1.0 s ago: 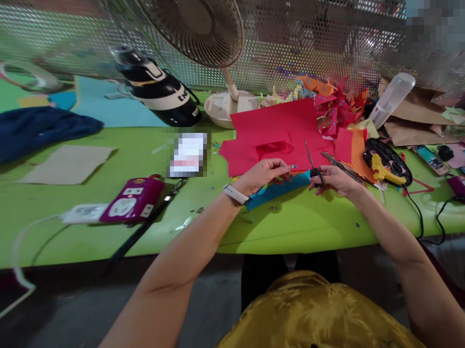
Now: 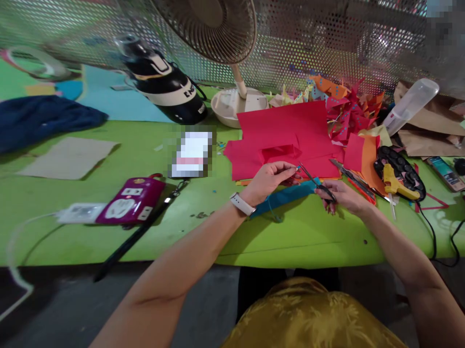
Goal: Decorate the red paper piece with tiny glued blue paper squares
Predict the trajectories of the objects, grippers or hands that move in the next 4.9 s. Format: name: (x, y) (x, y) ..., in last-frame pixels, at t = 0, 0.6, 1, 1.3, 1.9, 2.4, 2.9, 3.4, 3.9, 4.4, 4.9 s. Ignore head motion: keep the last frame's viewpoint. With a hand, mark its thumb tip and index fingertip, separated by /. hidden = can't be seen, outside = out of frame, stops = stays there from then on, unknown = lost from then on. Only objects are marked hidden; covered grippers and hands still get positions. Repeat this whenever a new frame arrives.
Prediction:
thin blue paper strip: (273, 189) (275, 197) stops
right hand: (312, 193)/(320, 196) (307, 201)/(320, 199) (306, 200)/(320, 199) stops

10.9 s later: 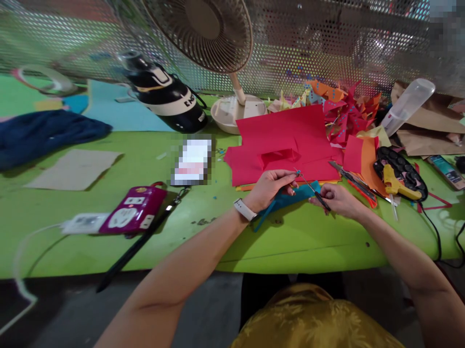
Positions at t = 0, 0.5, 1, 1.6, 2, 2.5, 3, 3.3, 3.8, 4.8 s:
thin blue paper strip: (274, 202) (274, 198) (274, 198) (273, 197) (273, 197) (273, 197) (273, 198) (273, 197) (274, 193) (273, 193)

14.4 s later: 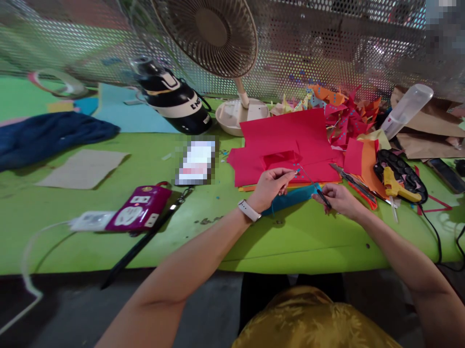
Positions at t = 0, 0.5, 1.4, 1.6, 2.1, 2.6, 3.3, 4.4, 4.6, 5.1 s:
thin blue paper strip: (281, 187) (281, 187) (284, 185) (283, 185) (285, 184) (286, 181) (287, 181) stops

